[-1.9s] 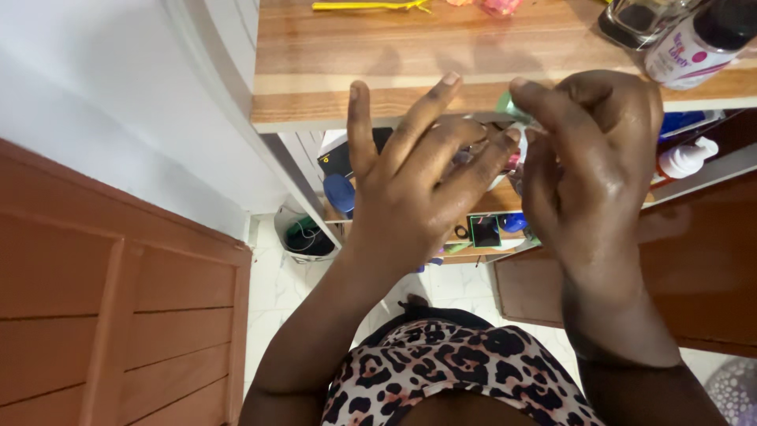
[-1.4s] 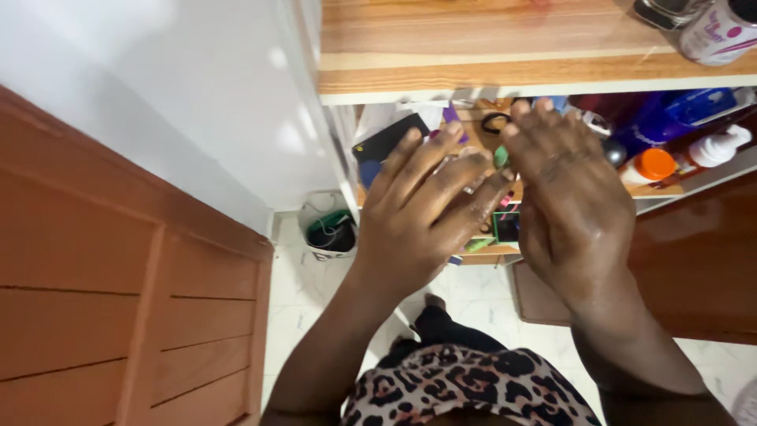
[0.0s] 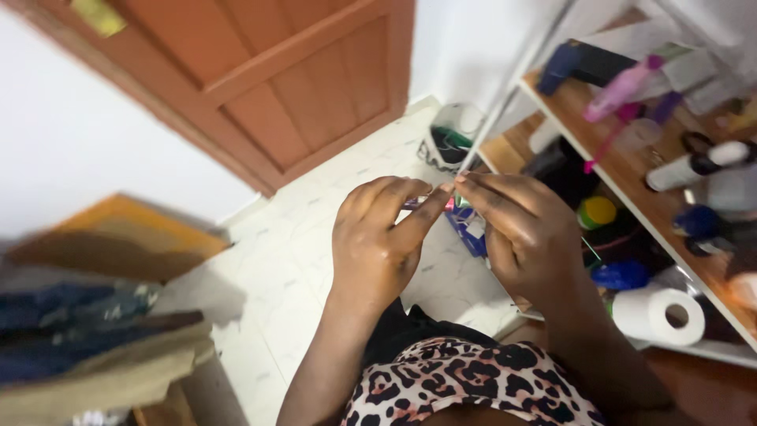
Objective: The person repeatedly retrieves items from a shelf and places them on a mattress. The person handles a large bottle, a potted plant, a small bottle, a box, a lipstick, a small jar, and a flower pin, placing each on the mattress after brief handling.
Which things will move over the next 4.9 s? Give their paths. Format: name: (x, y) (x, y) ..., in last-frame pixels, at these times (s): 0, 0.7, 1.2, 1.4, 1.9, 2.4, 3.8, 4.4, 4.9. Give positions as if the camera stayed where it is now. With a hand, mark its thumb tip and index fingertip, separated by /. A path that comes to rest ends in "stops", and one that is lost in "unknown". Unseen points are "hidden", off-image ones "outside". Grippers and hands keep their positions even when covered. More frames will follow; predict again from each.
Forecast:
small clear tube with pink cap: (431, 205) outside outside outside outside outside outside outside outside
small clear tube with green cap: (462, 204) (204, 421) outside outside outside outside outside outside outside
left hand: (420, 217)/(445, 190) outside outside outside outside outside outside outside outside
right hand: (490, 206)/(456, 177) (237, 413)/outside outside outside outside outside outside outside outside

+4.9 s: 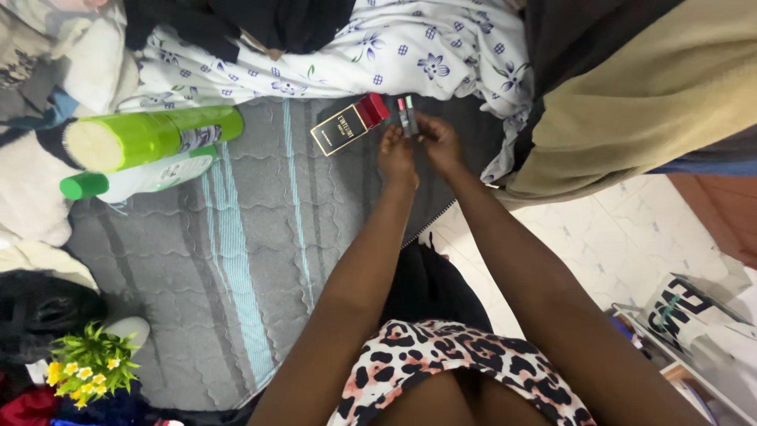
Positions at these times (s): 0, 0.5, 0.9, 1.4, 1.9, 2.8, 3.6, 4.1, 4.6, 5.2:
left hand: (405, 137)/(394, 123) (405, 202)/(381, 152) (480, 239)/(444, 170) (603, 369)/(646, 325) outside outside outside outside outside outside
right hand: (410, 129)/(404, 95) (452, 205)/(458, 167) (490, 248)/(528, 186) (589, 417)/(705, 346) outside outside outside outside outside outside

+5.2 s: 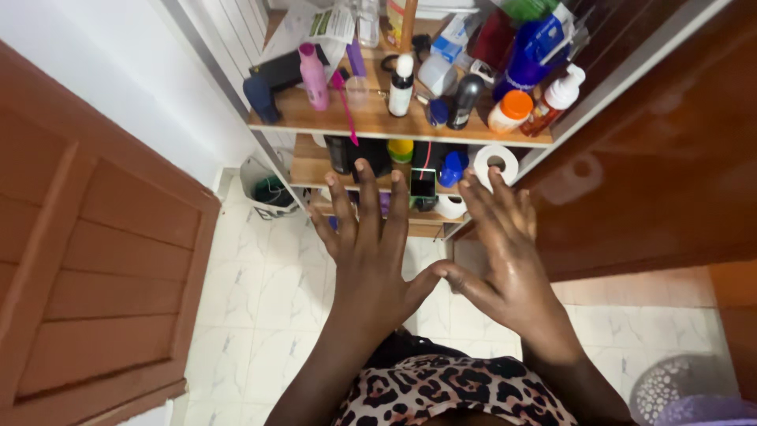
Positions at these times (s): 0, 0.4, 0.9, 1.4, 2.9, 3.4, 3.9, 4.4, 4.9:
small white jar with black lid: hidden outside outside outside (424, 28) (422, 91) (366, 242) (265, 419) outside
left hand: (455, 262)/(395, 175) (451, 151)/(404, 42) (474, 29)/outside (470, 9)/outside (415, 57)/outside (411, 121)/(422, 63) (364, 266)/(354, 236) outside outside
right hand: (431, 271)/(464, 181) (436, 140)/(488, 57) (463, 18)/outside (474, 5)/outside (426, 69)/outside (426, 129)/(444, 50) (376, 268)/(367, 205) (297, 419)/(242, 395) outside

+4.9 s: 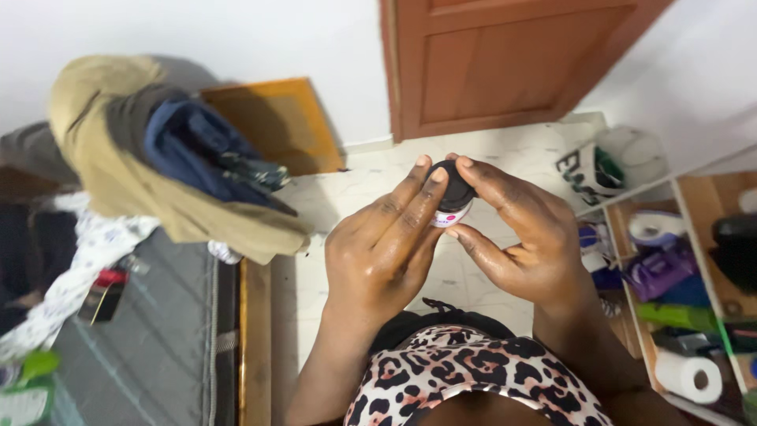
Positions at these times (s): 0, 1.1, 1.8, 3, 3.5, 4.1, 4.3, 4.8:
small white jar with black lid: (448, 193) (85, 263) (101, 270) (142, 281) (160, 253) (146, 253) stops
left hand: (442, 223)/(443, 171) (144, 268)/(70, 253) (147, 268)/(97, 273) (168, 281)/(151, 278) (182, 256)/(170, 250) (165, 270)/(147, 263) (160, 274)/(141, 268) (143, 271)/(120, 263)
right hand: (446, 228)/(466, 162) (171, 258)/(107, 230) (158, 261)/(119, 254) (176, 276)/(165, 268) (190, 256)/(182, 245) (200, 254)/(188, 234) (190, 253)/(180, 234) (148, 250)/(138, 229)

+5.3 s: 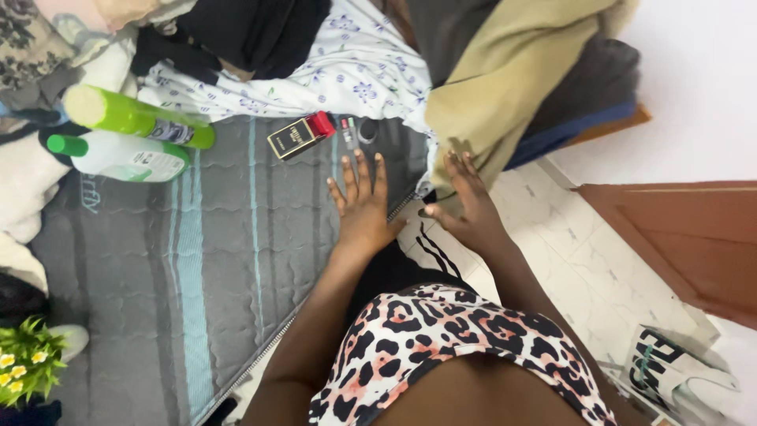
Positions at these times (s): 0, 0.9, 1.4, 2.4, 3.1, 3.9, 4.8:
left hand: (406, 224)/(376, 155) (554, 353)/(594, 275) (596, 415)/(666, 345) outside outside outside outside
right hand: (429, 210)/(447, 156) (542, 352)/(611, 299) (600, 418)/(683, 389) outside outside outside outside

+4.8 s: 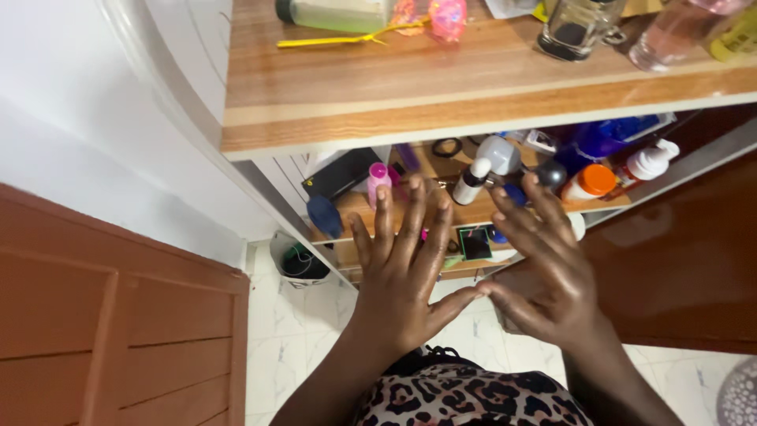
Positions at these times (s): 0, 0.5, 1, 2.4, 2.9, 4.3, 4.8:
pink artificial rose with gold stem: (433, 21) (433, 21) (433, 21) (431, 34) (422, 66) (452, 236) (502, 351)
left hand: (484, 294)/(442, 203) (430, 223)/(368, 104) (408, 174)/(327, 50) (368, 153)/(360, 90) (361, 155)/(349, 112) (479, 287)/(466, 278) (521, 387)/(516, 386)
right hand: (474, 286)/(497, 217) (445, 145)/(436, 106) (407, 41)/(396, 25) (391, 119)/(379, 103) (440, 154)/(450, 147) (475, 263)/(459, 251) (509, 356)/(492, 333)

